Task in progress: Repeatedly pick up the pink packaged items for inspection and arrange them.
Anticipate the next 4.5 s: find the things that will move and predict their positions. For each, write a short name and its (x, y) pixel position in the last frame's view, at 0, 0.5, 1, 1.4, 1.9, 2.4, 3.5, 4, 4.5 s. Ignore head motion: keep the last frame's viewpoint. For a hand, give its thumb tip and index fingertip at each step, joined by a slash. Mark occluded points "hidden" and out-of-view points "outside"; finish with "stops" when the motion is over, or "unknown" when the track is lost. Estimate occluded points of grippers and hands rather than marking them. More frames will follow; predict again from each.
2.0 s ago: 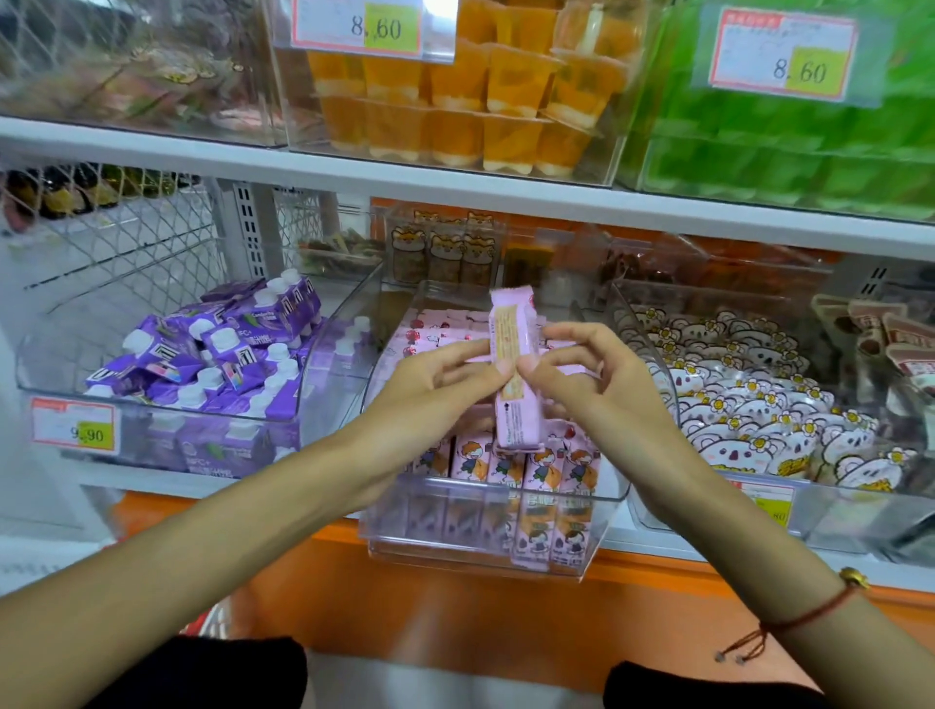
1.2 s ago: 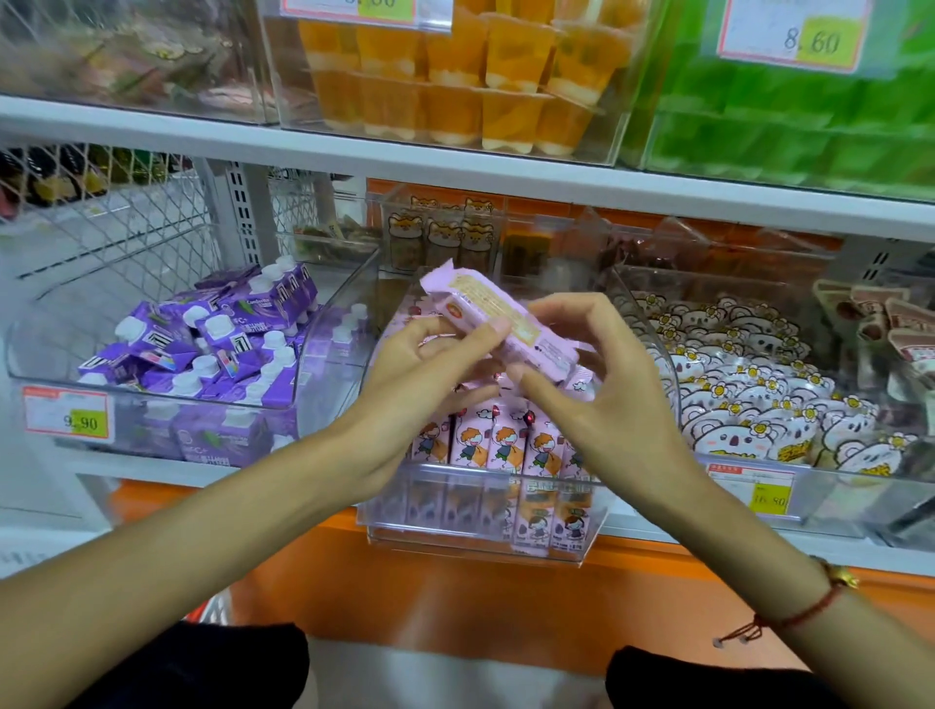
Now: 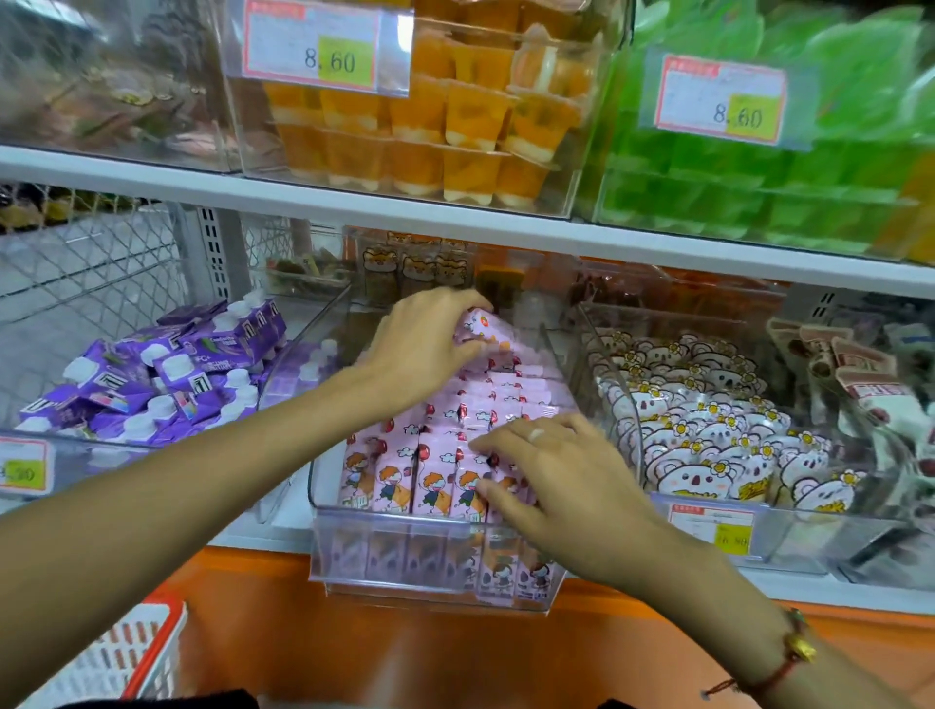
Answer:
pink cartoon snack packet: (494, 335) (507, 323) (499, 353) hidden hidden hidden hidden hidden hidden
pink cartoon snack packet: hidden hidden hidden (498, 369) (401, 352) (473, 408) (467, 388) (473, 391) (465, 367)
left hand: (494, 340)/(492, 297) (520, 329)/(506, 293) (504, 362)/(505, 349) (512, 366)/(510, 358) (366, 293)/(375, 291) (428, 371)/(434, 344) (472, 395)/(468, 367) (462, 420)/(468, 366) (464, 402)/(453, 349)
right hand: (469, 475)/(460, 435) (470, 474)/(457, 432) (472, 474)/(458, 432) (473, 473)/(457, 430) (489, 429)/(469, 410) (454, 395)/(462, 381) (472, 388)/(478, 379) (464, 421)/(475, 362) (458, 429)/(483, 352)

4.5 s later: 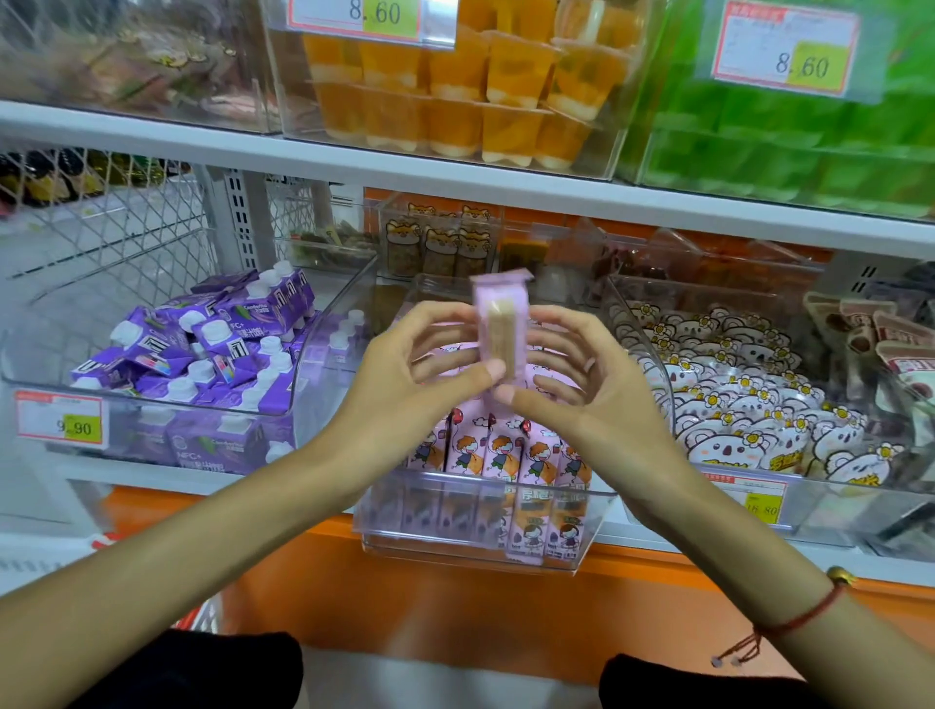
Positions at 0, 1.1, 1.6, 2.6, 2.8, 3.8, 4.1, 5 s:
pink cartoon snack packet: (503, 332) (513, 312) (534, 301) hidden hidden hidden hidden hidden
pink cartoon snack packet: hidden hidden hidden (531, 357) (535, 331) (520, 342) (534, 348) (517, 341)
left hand: (502, 366)/(491, 314) (511, 322)/(505, 289) (548, 299)/(539, 260) (546, 356)/(541, 351) (542, 304)/(542, 298) (535, 390)/(516, 331) (519, 373)/(526, 346) (527, 356)/(519, 326)
right hand: (496, 393)/(520, 318) (496, 435)/(492, 392) (501, 435)/(489, 391) (602, 369)/(595, 335) (605, 371)/(593, 358) (514, 347)/(507, 341) (535, 341)/(511, 322) (527, 353)/(535, 302)

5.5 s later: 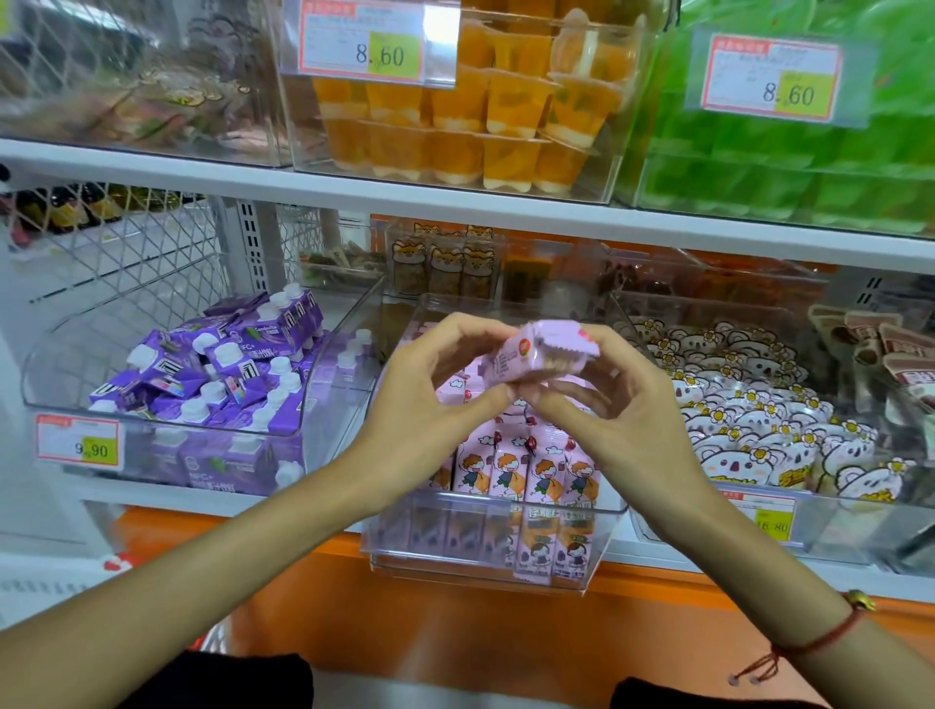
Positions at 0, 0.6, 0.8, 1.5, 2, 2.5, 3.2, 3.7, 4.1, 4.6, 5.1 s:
pink cartoon snack packet: (541, 352) (590, 340) (627, 329) (562, 366) hidden hidden hidden hidden hidden hidden hidden
pink cartoon snack packet: hidden hidden hidden hidden (555, 399) (571, 353) (532, 358) (550, 343) (547, 365) (552, 345) (562, 337)
left hand: (518, 390)/(521, 339) (537, 359)/(535, 338) (535, 372)/(536, 345) (518, 394)/(532, 375) (525, 421)/(544, 404) (519, 410)/(537, 400) (543, 382)/(521, 338) (549, 381)/(542, 346) (546, 357)/(555, 369) (545, 382)/(546, 336) (536, 347)/(535, 339)
right hand: (522, 389)/(528, 333) (598, 337)/(625, 315) (631, 328)/(675, 312) (532, 373)/(538, 351) (526, 389)/(534, 371) (601, 306)/(607, 319) (569, 325)/(565, 311) (555, 329)/(565, 315) (556, 335)/(564, 314) (538, 360)/(555, 312) (577, 331)/(588, 298)

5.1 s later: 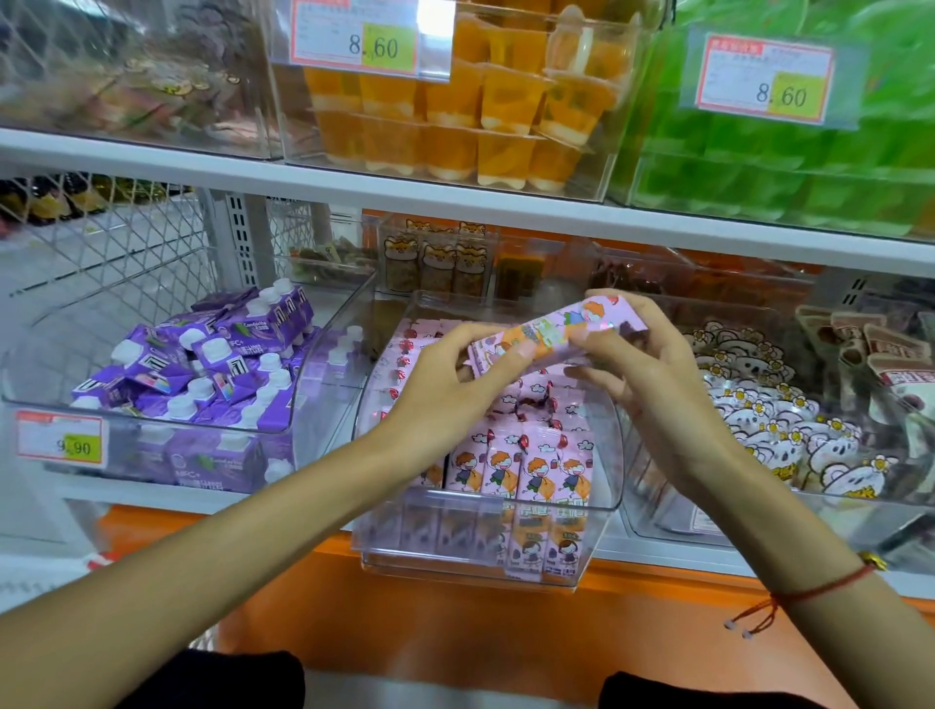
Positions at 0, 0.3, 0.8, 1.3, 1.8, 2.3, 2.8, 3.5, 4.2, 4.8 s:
pink cartoon snack packet: (555, 335) (599, 321) (556, 362) (541, 400) hidden hidden hidden hidden hidden hidden
pink cartoon snack packet: hidden hidden hidden hidden (547, 393) (540, 360) (556, 374) (526, 403) (548, 335) (577, 355)
left hand: (529, 344)/(528, 336) (540, 390)/(509, 334) (529, 422)/(541, 400) (522, 432)/(533, 411) (530, 439)/(540, 423) (554, 392)/(517, 358) (521, 372)/(542, 359) (501, 353)/(497, 405) (481, 294)/(499, 330) (511, 376)/(522, 327)
right hand: (570, 329)/(581, 296) (607, 310)/(640, 268) (545, 359)/(552, 324) (524, 392)/(519, 374) (559, 353)/(561, 359) (592, 319)/(582, 325) (572, 336)/(561, 309) (516, 441)/(520, 425) (589, 341)/(585, 306) (561, 375)/(573, 331)

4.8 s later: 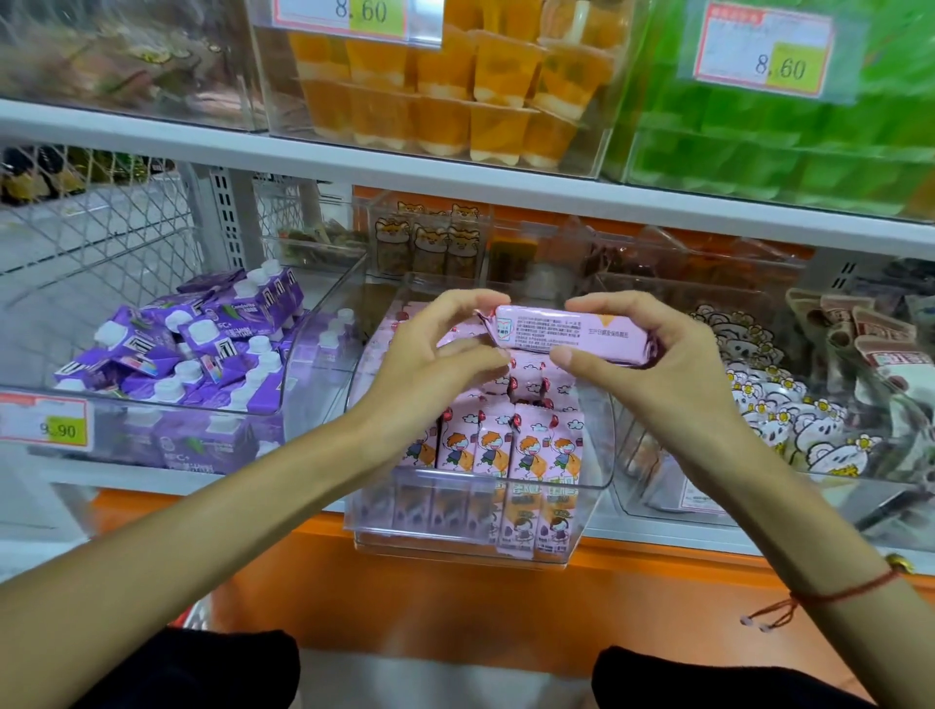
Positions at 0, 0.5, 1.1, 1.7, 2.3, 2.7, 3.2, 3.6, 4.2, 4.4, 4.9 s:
pink cartoon snack packet: (570, 335) (513, 317) (477, 315) (525, 387) hidden hidden hidden hidden hidden hidden hidden
pink cartoon snack packet: (523, 482) (523, 482) (523, 482) (529, 488) (563, 372) (537, 356) (544, 345) (563, 382) (550, 333) (561, 353) (557, 436)
left hand: (504, 356)/(515, 307) (481, 311)/(470, 285) (459, 299)/(464, 257) (534, 407)/(548, 381) (546, 356)/(544, 340) (532, 375)/(528, 340) (542, 375)/(529, 336) (571, 358)/(581, 400) (534, 373)/(516, 338) (559, 398)/(528, 346) (498, 428)/(508, 408)
right hand: (554, 355)/(566, 310) (564, 350)/(572, 282) (512, 424)/(507, 399) (520, 420)/(521, 412) (601, 307)/(601, 307) (594, 319)/(586, 309) (579, 318)/(590, 304) (570, 317)/(560, 335) (525, 353)/(540, 302) (533, 329)/(558, 362) (544, 437)/(537, 401)

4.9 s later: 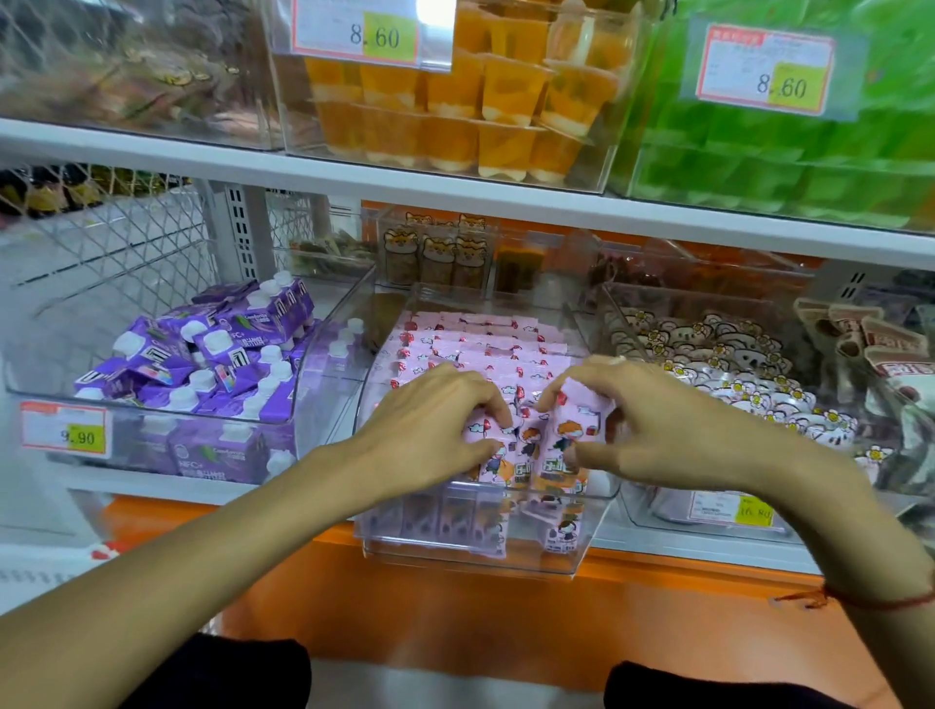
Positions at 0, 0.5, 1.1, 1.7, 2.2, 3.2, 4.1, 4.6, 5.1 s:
pink cartoon snack packet: (564, 446) (560, 484) stops
pink cartoon snack packet: hidden hidden hidden (545, 333) (547, 301) (518, 331) (523, 346) (518, 340) (520, 315)
left hand: (505, 438)/(516, 418) (498, 445)/(508, 421) (576, 443)/(579, 417) (548, 322)/(543, 327) (542, 266)/(541, 272) (451, 299)/(455, 288) (492, 315)/(502, 356) (507, 336)/(515, 288) (528, 317)/(514, 266)
right hand: (551, 447)/(544, 411) (521, 449)/(529, 405) (582, 424)/(603, 383) (602, 383)/(594, 388) (603, 375)/(599, 371) (548, 333)/(553, 319) (507, 374)/(526, 324) (522, 381)/(523, 342) (561, 374)/(568, 330)

